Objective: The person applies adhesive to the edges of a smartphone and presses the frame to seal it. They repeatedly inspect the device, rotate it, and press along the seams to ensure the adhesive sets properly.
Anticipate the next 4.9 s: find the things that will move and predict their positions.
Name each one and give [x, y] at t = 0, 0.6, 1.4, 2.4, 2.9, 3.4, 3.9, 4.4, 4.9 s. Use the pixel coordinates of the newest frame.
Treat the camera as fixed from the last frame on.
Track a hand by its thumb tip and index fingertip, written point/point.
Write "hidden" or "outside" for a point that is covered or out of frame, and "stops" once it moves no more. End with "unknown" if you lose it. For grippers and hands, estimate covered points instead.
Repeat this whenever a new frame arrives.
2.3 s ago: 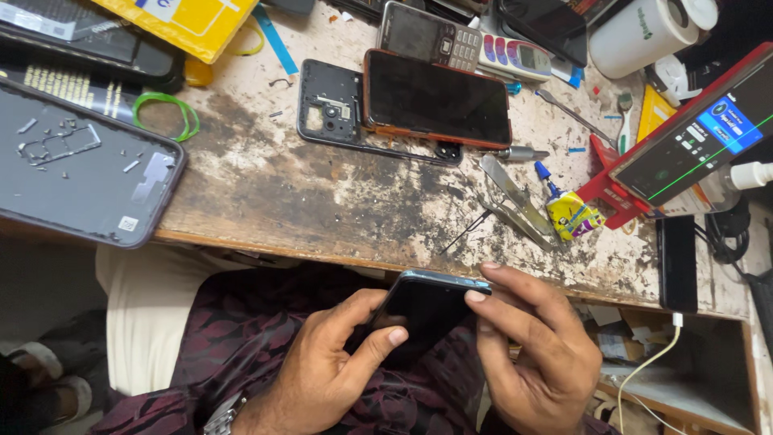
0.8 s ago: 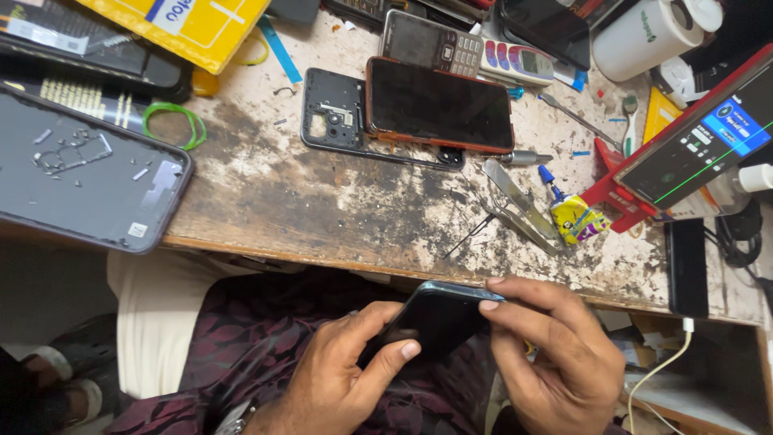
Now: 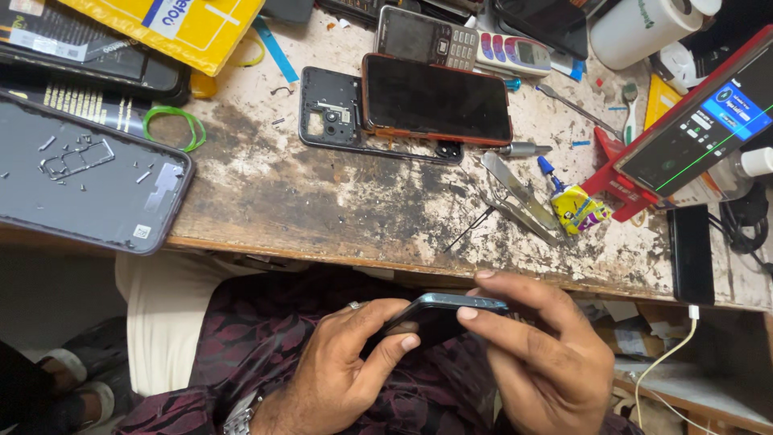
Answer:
black smartphone with light blue frame: [444, 319] [440, 321] [438, 318] [478, 334] [486, 336] [492, 330] [492, 333] [494, 332] [491, 325]
left hand: [415, 338]/[413, 309] [416, 341]/[417, 309] [416, 342]/[417, 315] [453, 351]/[465, 324] [459, 352]/[476, 326] [462, 347]/[466, 332] [461, 346]/[466, 324] [464, 346]/[468, 321] [460, 341]/[464, 317]
right hand: [479, 326]/[472, 310] [469, 331]/[450, 307] [475, 328]/[459, 303] [512, 317]/[572, 269] [522, 324]/[585, 285] [521, 338]/[589, 304] [519, 339]/[590, 311] [522, 338]/[588, 313] [522, 331]/[585, 306]

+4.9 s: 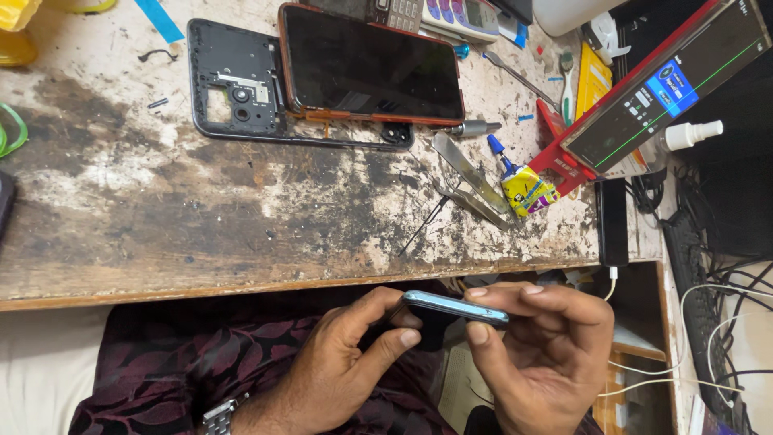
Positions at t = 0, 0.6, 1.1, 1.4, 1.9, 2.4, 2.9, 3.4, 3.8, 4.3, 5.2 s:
black smartphone with light blue frame: [444, 318] [435, 320] [437, 319] [440, 320] [444, 324] [444, 321] [432, 312] [407, 295] [416, 290] [541, 290] [656, 387]
left hand: [413, 338]/[414, 309] [415, 339]/[422, 308] [418, 343]/[420, 313] [415, 342]/[414, 305] [411, 343]/[412, 318] [411, 344]/[412, 316] [402, 335]/[401, 306] [391, 322]/[389, 294] [391, 316]/[388, 279] [516, 302]/[526, 278] [499, 294]/[504, 275]
right hand: [477, 323]/[537, 293] [475, 315]/[491, 308] [477, 309]/[481, 303] [479, 314]/[493, 313] [469, 328]/[484, 324] [470, 332]/[470, 327] [477, 340]/[524, 288] [445, 329]/[464, 306] [440, 315]/[463, 297] [465, 316]/[576, 270] [587, 331]/[747, 401]

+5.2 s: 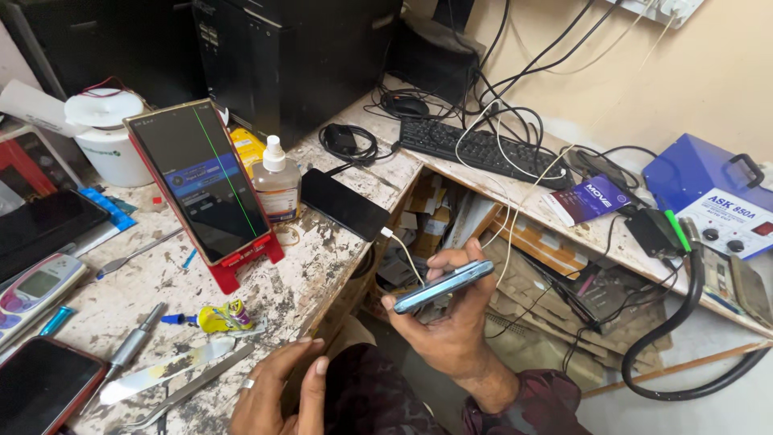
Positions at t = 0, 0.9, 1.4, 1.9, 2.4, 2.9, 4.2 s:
black smartphone with light blue frame: [444, 290] [438, 285] [438, 280] [448, 278] [450, 274] [443, 270] [441, 263]
right hand: [391, 303]/[473, 245] [390, 304]/[466, 243] [391, 304]/[468, 241] [394, 303]/[475, 241] [394, 305]/[475, 240] [392, 306]/[468, 241] [388, 311]/[448, 243]

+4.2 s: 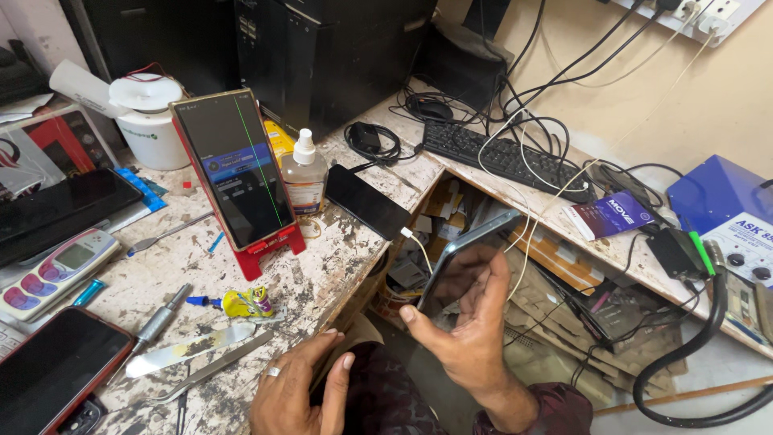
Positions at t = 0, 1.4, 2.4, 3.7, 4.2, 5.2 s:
black smartphone with light blue frame: [463, 266] [425, 269] [293, 318] [298, 316] [300, 318] [274, 345]
left hand: [347, 356]/[333, 337] [345, 356]/[327, 331] [251, 326]/[256, 305] [255, 323]/[256, 304] [255, 326]/[259, 307] [233, 355]/[234, 324]
right hand: [407, 310]/[471, 246] [382, 325]/[447, 240] [368, 371]/[341, 281] [367, 352]/[343, 274] [368, 353]/[344, 276] [360, 372]/[325, 308]

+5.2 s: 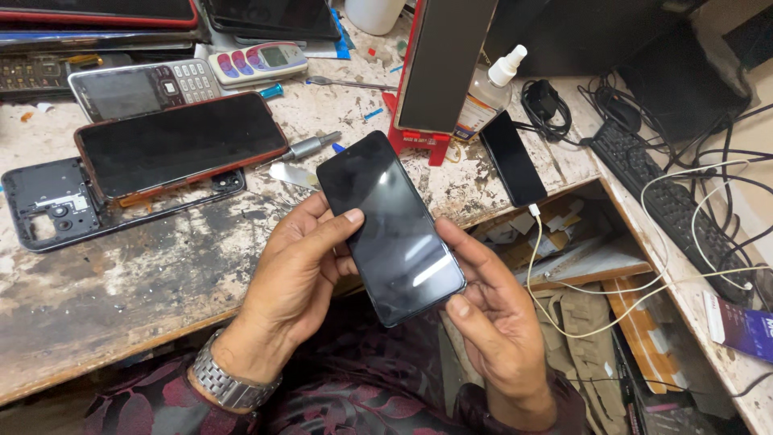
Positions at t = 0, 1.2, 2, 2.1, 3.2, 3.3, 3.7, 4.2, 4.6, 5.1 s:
black smartphone with light blue frame: [390, 228] [376, 237] [316, 248] [283, 304] [152, 346] [157, 346] [160, 343] [140, 292] [139, 279] [145, 278]
tiny black phone part: hidden hidden hidden hidden [331, 248] [326, 239] [329, 237] [338, 227] [351, 226] [366, 231]
left hand: [357, 214]/[365, 192] [337, 228]/[355, 199] [280, 265]/[270, 235] [246, 334]/[238, 289] [96, 414]/[105, 359] [101, 415]/[105, 362] [117, 403]/[108, 352] [93, 330]/[39, 266] [86, 310]/[11, 257] [93, 300]/[19, 258]
right hand: [452, 299]/[448, 227] [429, 321]/[430, 258] [387, 312]/[388, 265] [373, 315]/[366, 281] [412, 177]/[329, 160] [394, 183]/[320, 159] [363, 173]/[304, 176] [390, 154]/[317, 158] [441, 157]/[353, 142] [470, 171]/[387, 141]

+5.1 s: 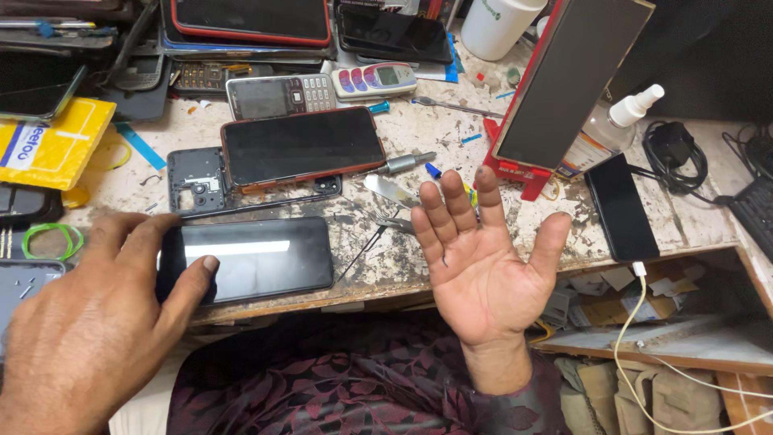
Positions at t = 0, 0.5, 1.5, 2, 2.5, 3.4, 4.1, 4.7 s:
yellow glue tube with blue nozzle: [471, 196] [471, 196] [471, 196] [471, 196] [494, 212] [452, 302] [432, 302] [432, 307]
small blue glue cap: [432, 170] [432, 170] [432, 170] [432, 170] [442, 172] [339, 343] [341, 351] [343, 355]
tiny black phone part: [444, 257] [424, 285] [394, 299] [382, 266] [370, 230] [378, 257] [387, 266] [389, 270]
left hand: [205, 270]/[163, 225] [366, 333]/[364, 306] [377, 308]/[378, 296] [366, 301]/[368, 295] [342, 228]/[360, 223] [361, 267]/[378, 269] [369, 273]/[384, 281] [372, 279]/[384, 285]
right hand: [571, 216]/[484, 172] [603, 306]/[487, 196] [399, 314]/[405, 298] [461, 239]/[498, 215] [477, 225]/[489, 215] [444, 305]/[461, 285] [428, 305]/[442, 282] [432, 308]/[443, 286]

